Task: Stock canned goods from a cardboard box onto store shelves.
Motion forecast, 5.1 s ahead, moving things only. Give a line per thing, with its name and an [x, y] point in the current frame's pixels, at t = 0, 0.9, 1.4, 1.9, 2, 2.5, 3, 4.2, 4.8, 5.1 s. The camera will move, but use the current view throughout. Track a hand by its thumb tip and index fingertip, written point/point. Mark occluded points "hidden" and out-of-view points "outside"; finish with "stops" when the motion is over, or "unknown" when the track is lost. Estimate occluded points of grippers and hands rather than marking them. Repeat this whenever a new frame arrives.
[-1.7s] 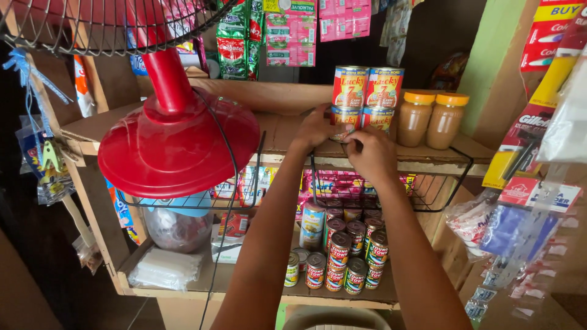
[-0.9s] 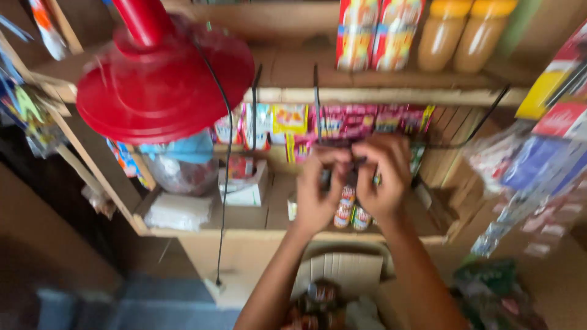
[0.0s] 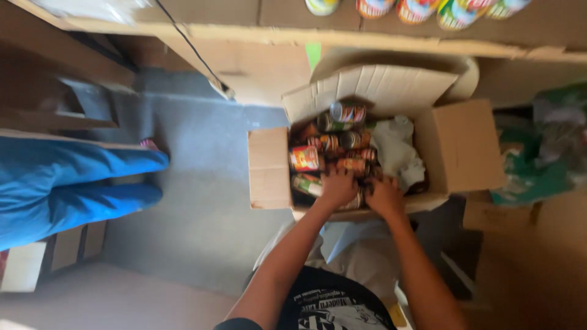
pale green cloth: [396, 149] [399, 144] [401, 147] [379, 182] [382, 181] [364, 179] [376, 168] [378, 181] [388, 177] [388, 166]
wide red Lucky 7 can: [305, 158] [305, 158] [305, 158] [305, 158] [305, 158] [305, 158] [305, 158] [305, 158] [334, 163] [358, 177]
left hand: [356, 186]/[351, 175] [366, 167]/[361, 162] [383, 165]/[379, 150] [382, 192]/[387, 169] [376, 189]/[381, 174] [381, 181]/[401, 165] [351, 147]/[358, 143] [378, 183]/[398, 144] [339, 179]/[337, 146] [374, 187]/[372, 151]
right hand: [367, 193]/[368, 183] [394, 175]/[399, 157] [407, 165]/[420, 149] [407, 178]/[413, 167] [409, 173]/[421, 158] [395, 183]/[401, 169] [408, 173]/[401, 173] [381, 195]/[384, 160] [416, 177]/[408, 167] [386, 189]/[394, 166]

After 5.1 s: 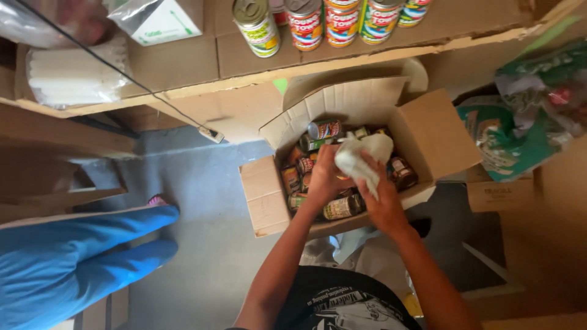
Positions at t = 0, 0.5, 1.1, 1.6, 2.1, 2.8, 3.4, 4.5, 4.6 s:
pale green cloth: [364, 157] [365, 158] [351, 161] [346, 165] [372, 162] [345, 164] [367, 149] [354, 175] [352, 184]
wide red Lucky 7 can: [340, 174] [341, 169] [332, 169] [334, 167] [336, 165] [334, 166] [332, 167] [340, 169] [340, 160]
left hand: [358, 179]/[346, 147] [357, 181]/[341, 150] [346, 176]/[334, 146] [345, 173]/[331, 147] [347, 176]/[328, 147] [358, 195]/[344, 158] [328, 159]/[322, 139] [323, 149]/[341, 145] [323, 143]/[333, 141]
right hand: [365, 177]/[368, 155] [377, 178]/[367, 160] [354, 174]/[361, 147] [344, 189]/[339, 164] [374, 172]/[368, 168] [356, 153]/[354, 152] [395, 135]/[367, 130] [363, 168]/[361, 157] [350, 186]/[347, 169]

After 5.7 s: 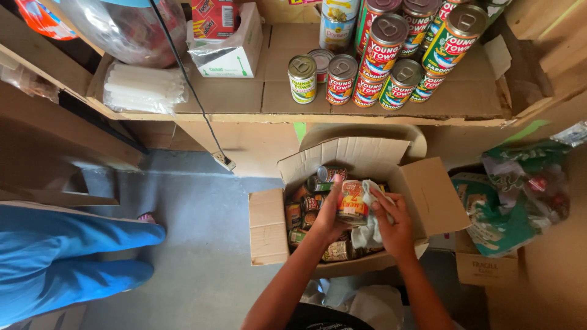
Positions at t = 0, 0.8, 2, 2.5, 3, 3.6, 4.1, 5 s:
pale green cloth: [369, 220] [371, 220] [358, 224] [356, 217] [368, 196] [369, 203] [353, 197] [385, 205]
wide red Lucky 7 can: [353, 202] [355, 198] [343, 190] [340, 197] [349, 204] [353, 198] [358, 188] [369, 169]
left hand: [336, 179]/[361, 189] [342, 178]/[362, 187] [328, 172]/[352, 177] [326, 180]/[348, 183] [334, 187]/[353, 191] [363, 207]/[353, 179] [360, 208]/[351, 176] [344, 162]/[354, 153]
right hand: [375, 206]/[373, 192] [377, 208]/[372, 196] [368, 211]/[368, 199] [354, 220]/[346, 205] [362, 209]/[358, 200] [372, 203]/[372, 195] [354, 213]/[346, 200] [367, 171]/[375, 142]

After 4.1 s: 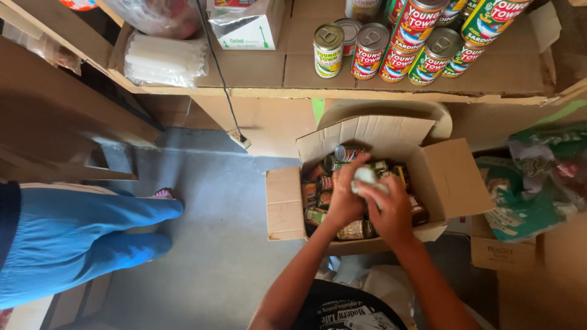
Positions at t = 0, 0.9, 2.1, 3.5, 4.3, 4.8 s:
pale green cloth: [367, 180] [403, 181] stops
wide red Lucky 7 can: [373, 171] [385, 151] hidden hidden hidden hidden
left hand: [373, 191]/[365, 157] [359, 143]/[369, 134] outside outside [482, 42]/[551, 7] [364, 211]/[368, 196]
right hand: [367, 196]/[359, 182] [383, 152]/[394, 123] unknown

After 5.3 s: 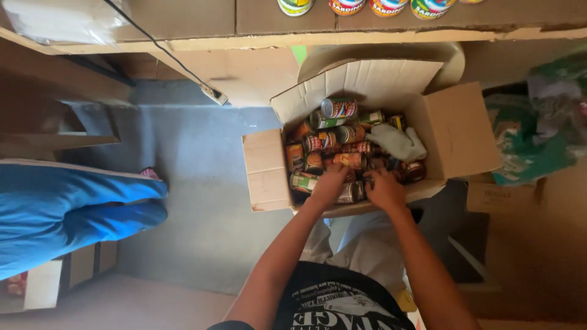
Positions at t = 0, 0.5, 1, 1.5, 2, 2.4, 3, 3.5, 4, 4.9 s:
pale green cloth: [397, 142] [397, 142] [397, 142] [397, 142] [352, 157] [335, 157] [366, 171] [345, 176] [397, 185] [391, 187]
slim orange-red can: [349, 160] [349, 160] [350, 164] [337, 162] [338, 168] [333, 169] [324, 170] [338, 179] [353, 188] [348, 191]
left hand: [341, 183]/[348, 173] [340, 179]/[343, 169] [334, 159]/[325, 146] [330, 146]/[345, 151] [326, 150]/[343, 152] [335, 149]/[345, 145] [308, 146]/[331, 151] [352, 164]/[358, 160] [342, 158]/[357, 150] [338, 158]/[356, 156]
right hand: [367, 185]/[366, 175] [365, 179]/[370, 166] [365, 166]/[369, 166] [391, 154]/[387, 150] [359, 170]/[365, 156] [337, 163]/[339, 151] [407, 162]/[387, 157] [358, 166]/[359, 157] [363, 176]/[357, 158] [368, 171]/[360, 161]

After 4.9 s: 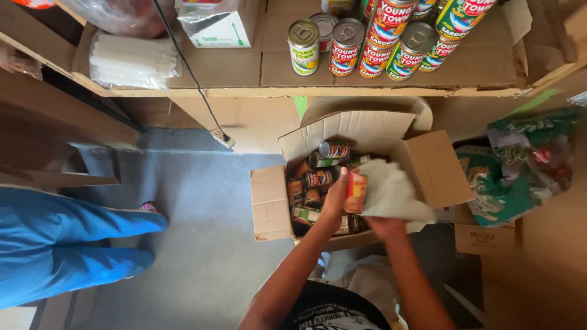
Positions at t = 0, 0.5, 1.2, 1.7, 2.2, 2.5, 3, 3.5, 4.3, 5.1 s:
pale green cloth: [392, 192] [375, 180] [365, 187] [384, 169] [384, 168] [396, 168] [333, 207] [366, 198] [367, 200] [374, 188]
slim orange-red can: [355, 192] [352, 186] [351, 174] [357, 185] [365, 194] [355, 202] [340, 179] [332, 187] [343, 182] hidden
left hand: [343, 170]/[359, 171] [363, 189]/[350, 163] [369, 187]/[352, 154] [364, 198]/[357, 163] [374, 213]/[359, 172] [353, 194]/[353, 174] [322, 174]/[336, 168] [317, 172]/[337, 174] [358, 183]/[340, 171] [354, 198]/[338, 159]
right hand: [370, 181]/[363, 176] [384, 175]/[374, 176] [366, 190]/[359, 183] [375, 187]/[381, 181] [381, 182]/[390, 171] [394, 173]/[396, 164] [349, 223]/[348, 192] [370, 212]/[375, 207] [369, 202]/[363, 195] [371, 204]/[382, 189]

